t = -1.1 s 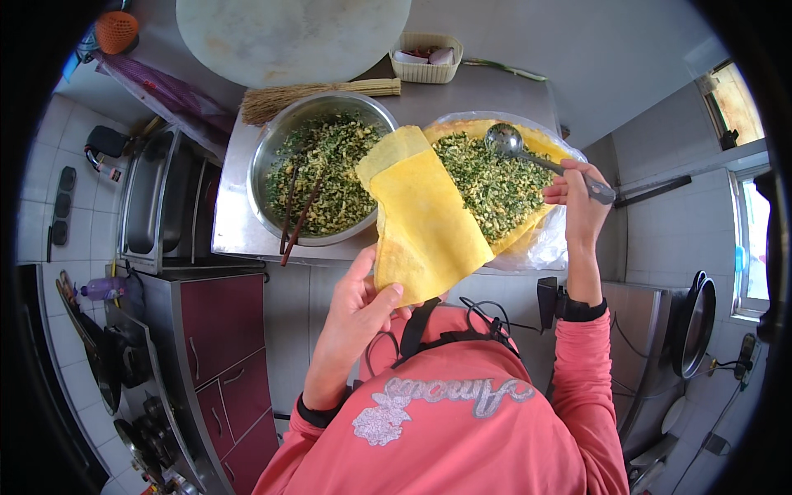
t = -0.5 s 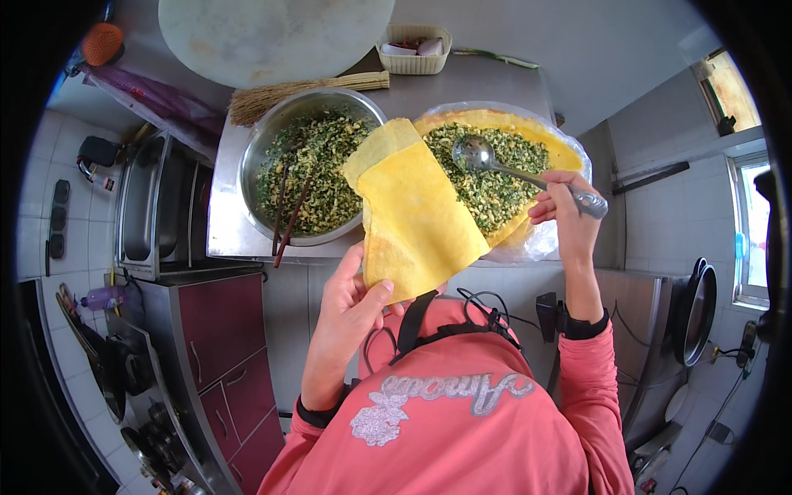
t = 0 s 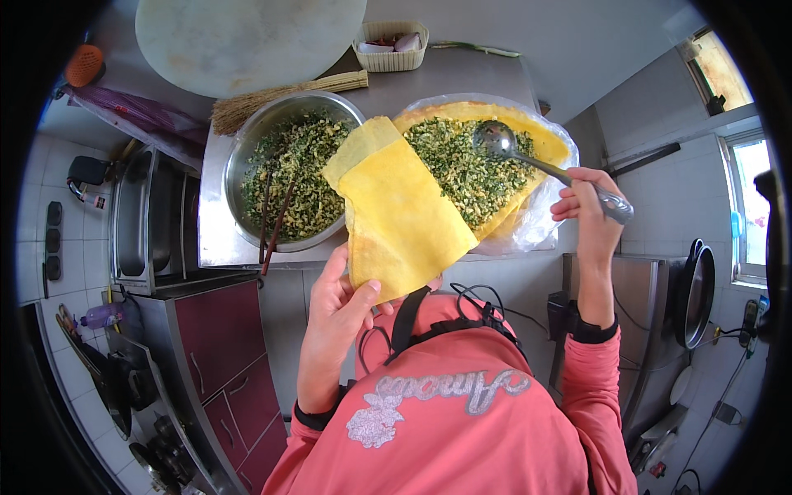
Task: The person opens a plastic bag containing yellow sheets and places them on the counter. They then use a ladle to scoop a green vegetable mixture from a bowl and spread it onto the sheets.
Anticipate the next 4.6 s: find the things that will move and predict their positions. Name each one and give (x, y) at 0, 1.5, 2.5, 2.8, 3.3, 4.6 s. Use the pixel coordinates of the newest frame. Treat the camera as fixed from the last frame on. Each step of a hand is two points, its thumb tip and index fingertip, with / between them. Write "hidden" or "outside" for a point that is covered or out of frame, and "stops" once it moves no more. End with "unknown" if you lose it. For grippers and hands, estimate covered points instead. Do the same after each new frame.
metal ladle: (547, 168) (532, 232) (557, 176) (546, 155) (425, 134) (432, 102)
left hand: (377, 281)/(367, 239) (375, 279)/(368, 239) (377, 282)/(367, 242) (381, 287)/(371, 246) (392, 285)/(384, 243) (376, 290)/(366, 252)
right hand: (579, 183)/(568, 174) (561, 262)/(554, 257) (592, 199)/(581, 188) (575, 169)/(564, 159) (503, 157)/(488, 148) (507, 86)/(489, 79)

